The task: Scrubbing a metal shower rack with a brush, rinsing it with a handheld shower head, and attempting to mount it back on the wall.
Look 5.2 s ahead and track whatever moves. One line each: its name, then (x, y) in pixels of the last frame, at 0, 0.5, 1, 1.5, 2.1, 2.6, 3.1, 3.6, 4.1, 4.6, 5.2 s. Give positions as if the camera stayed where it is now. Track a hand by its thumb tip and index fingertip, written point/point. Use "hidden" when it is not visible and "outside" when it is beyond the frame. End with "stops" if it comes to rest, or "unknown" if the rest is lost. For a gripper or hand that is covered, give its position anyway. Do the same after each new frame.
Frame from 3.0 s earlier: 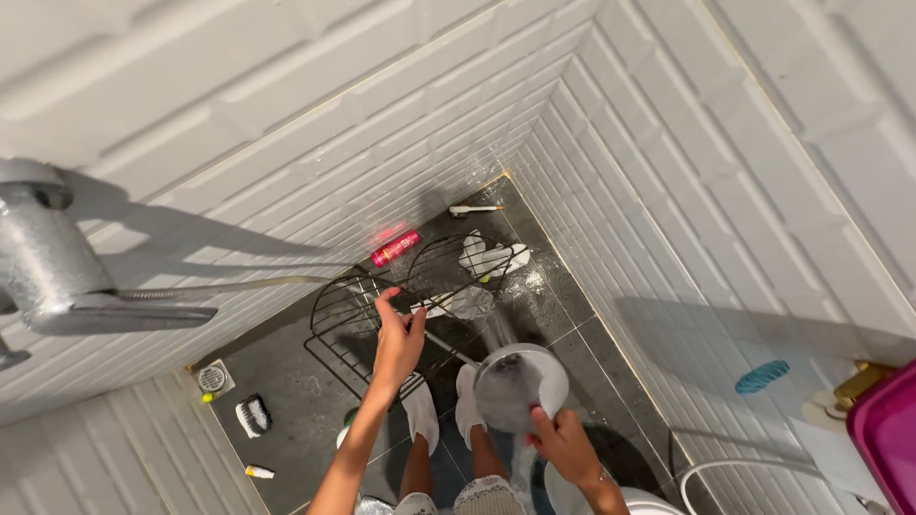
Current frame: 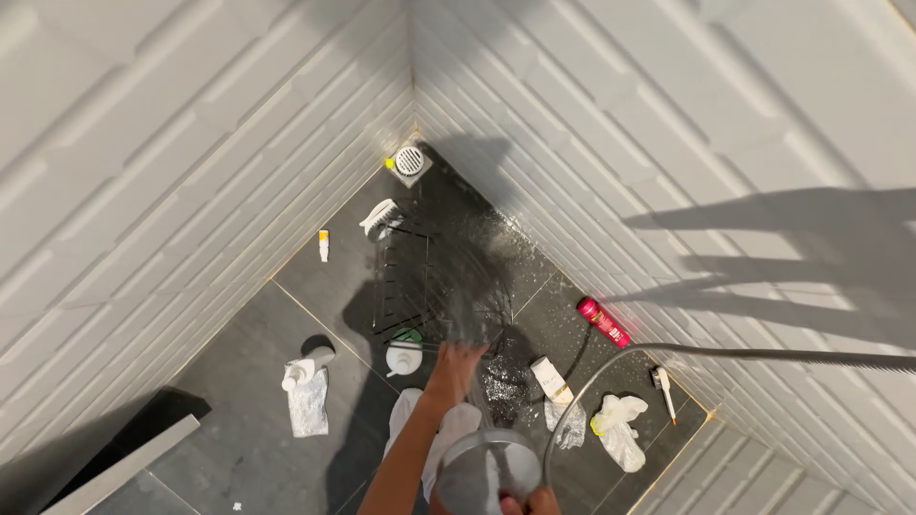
black wire corner shower rack: (441, 283) (497, 285) stops
chrome handheld shower head with hose: (488, 473) (505, 461) (490, 477) (535, 491) outside outside outside outside outside outside outside
left hand: (462, 372)/(483, 346) (430, 396)/(427, 370) (449, 377)/(469, 372) (476, 446)/(509, 430) outside outside outside outside (449, 475)/(463, 448) (438, 487)/(451, 481) (444, 474)/(445, 461)
right hand: (501, 496)/outside (514, 492)/(523, 511) (500, 509)/outside outside (609, 513)/(570, 475) (494, 504)/(464, 463) outside/(523, 441) outside outside outside outside

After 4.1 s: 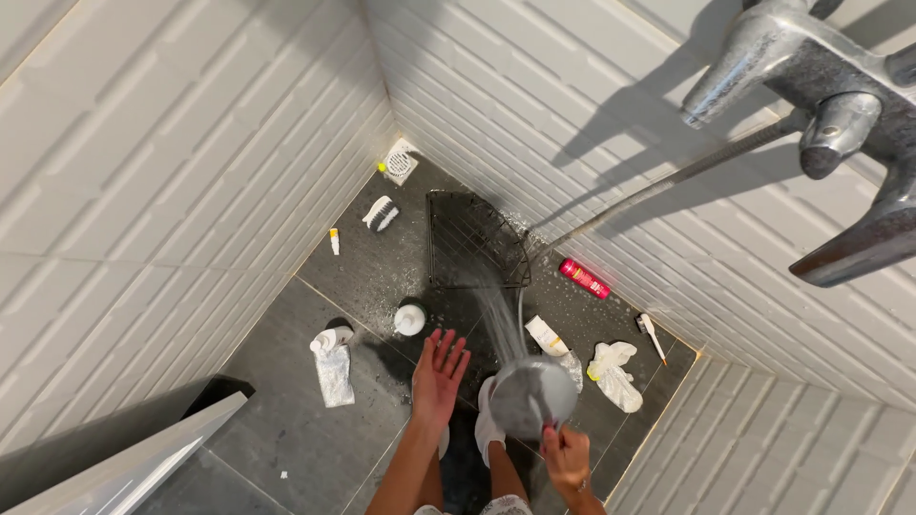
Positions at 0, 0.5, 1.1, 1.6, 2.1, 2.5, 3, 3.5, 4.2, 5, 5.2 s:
chrome handheld shower head with hose: (532, 398) (553, 394) (581, 405) (593, 395) (585, 407) (571, 406) (561, 403) (556, 405) (547, 399) (535, 402) (508, 430)
left hand: (427, 344)/(439, 334) (428, 375)/(439, 374) (435, 372)/(437, 368) (438, 382)/(442, 380) (445, 396)/(435, 384) (441, 407)/(429, 388) (433, 381)/(434, 376) (430, 375)/(430, 371) (427, 377)/(430, 374) (434, 362)/(443, 356) (449, 346)/(455, 338)
right hand: (546, 431)/(556, 455) (580, 427)/(555, 455) (600, 439)/(567, 474) (610, 430)/(574, 459) (608, 439)/(578, 474) (585, 441)/(562, 463) (547, 437)/(566, 469) (545, 438)/(564, 469) (537, 436)/(555, 464) (553, 436)/(534, 460) (531, 456)/(542, 478)

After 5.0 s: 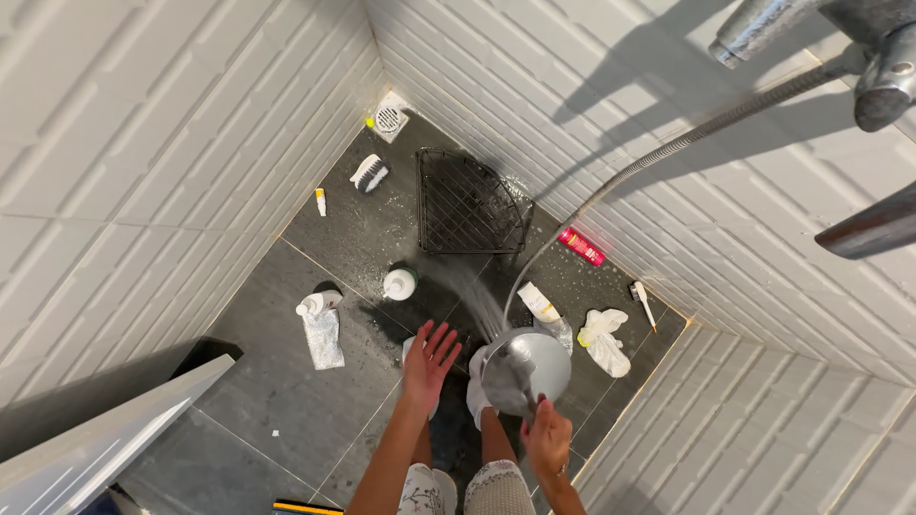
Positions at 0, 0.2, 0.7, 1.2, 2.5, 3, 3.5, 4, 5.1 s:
chrome handheld shower head with hose: (525, 372) (497, 399) (493, 402) (500, 409) (552, 422) (546, 408) (562, 406) (506, 398) (522, 377)
left hand: (422, 330)/(432, 324) (438, 315)/(445, 306) (434, 292)/(443, 281) (429, 278)/(443, 268) (471, 320)/(479, 314) (438, 334)/(456, 328) (424, 346)/(448, 337) (409, 343)/(435, 335) (433, 316)/(448, 309)
right hand: (543, 406)/(522, 428) (520, 425)/(530, 446) (493, 440)/(536, 449) (523, 436)/(523, 451) (538, 452)/(535, 489) (561, 435)/(537, 475) (567, 430)/(548, 477) (507, 428)/(498, 448) (558, 396)/(530, 409)

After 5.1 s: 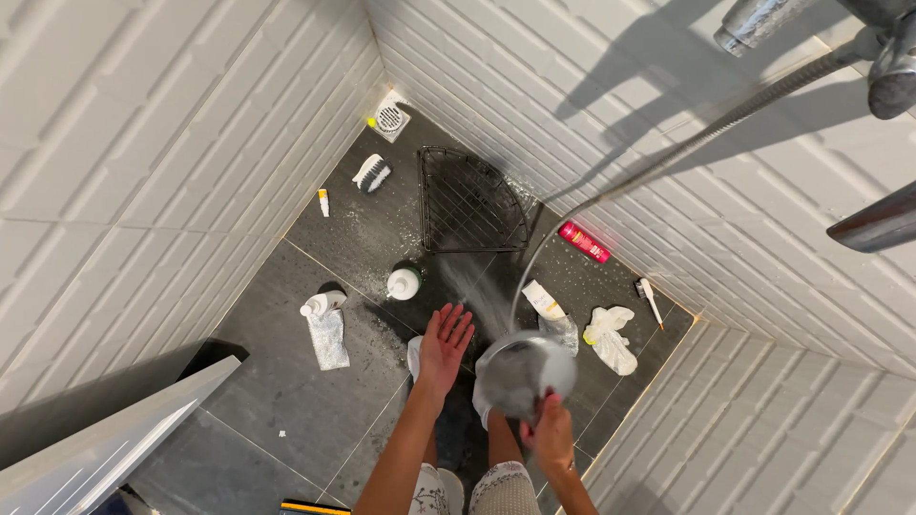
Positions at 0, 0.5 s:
chrome handheld shower head with hose: (525, 375) (553, 381)
left hand: (434, 315)/(450, 307) (438, 335)/(445, 327)
right hand: (562, 394)/(534, 406) (590, 400)/(564, 425)

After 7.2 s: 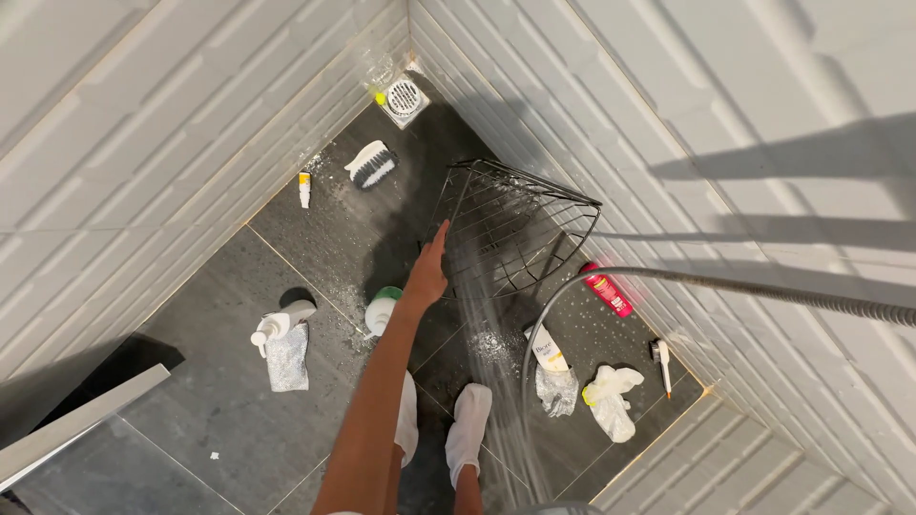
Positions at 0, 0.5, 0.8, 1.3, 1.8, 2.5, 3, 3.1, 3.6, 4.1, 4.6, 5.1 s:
black wire corner shower rack: (512, 226) (493, 202) (503, 215) stops
chrome handheld shower head with hose: hidden hidden hidden (504, 452) (471, 458) (489, 455) (546, 432) (576, 440) outside outside outside outside
left hand: (437, 273)/(448, 220) (433, 285)/(406, 251) (436, 352)/(463, 349) (501, 504)/(492, 468) outside/(440, 464) outside/(489, 487) (613, 466)/(639, 477) (676, 453)/(688, 473) outside outside unknown

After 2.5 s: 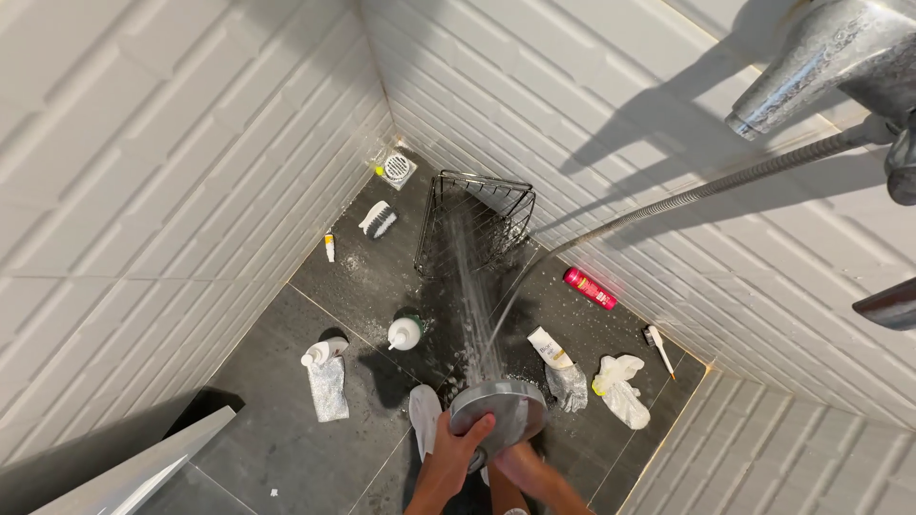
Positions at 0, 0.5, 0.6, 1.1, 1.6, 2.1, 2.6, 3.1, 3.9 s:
chrome handheld shower head with hose: (497, 413) (550, 405) (576, 406) (908, 416) outside outside outside outside hidden
chrome faucet lever: (887, 306) (887, 306) (887, 306) (896, 273) outside stops
left hand: (490, 414)/(486, 406) (539, 334)/(563, 345) (576, 319)/(591, 335) (893, 333)/(885, 322) (679, 330)/(674, 334) (905, 29)/outside outside outside (420, 271)/(413, 265)
right hand: (506, 442)/(480, 424) (589, 437)/(554, 468) (610, 448)/(599, 468) outside outside outside outside outside (656, 326)/(645, 311)

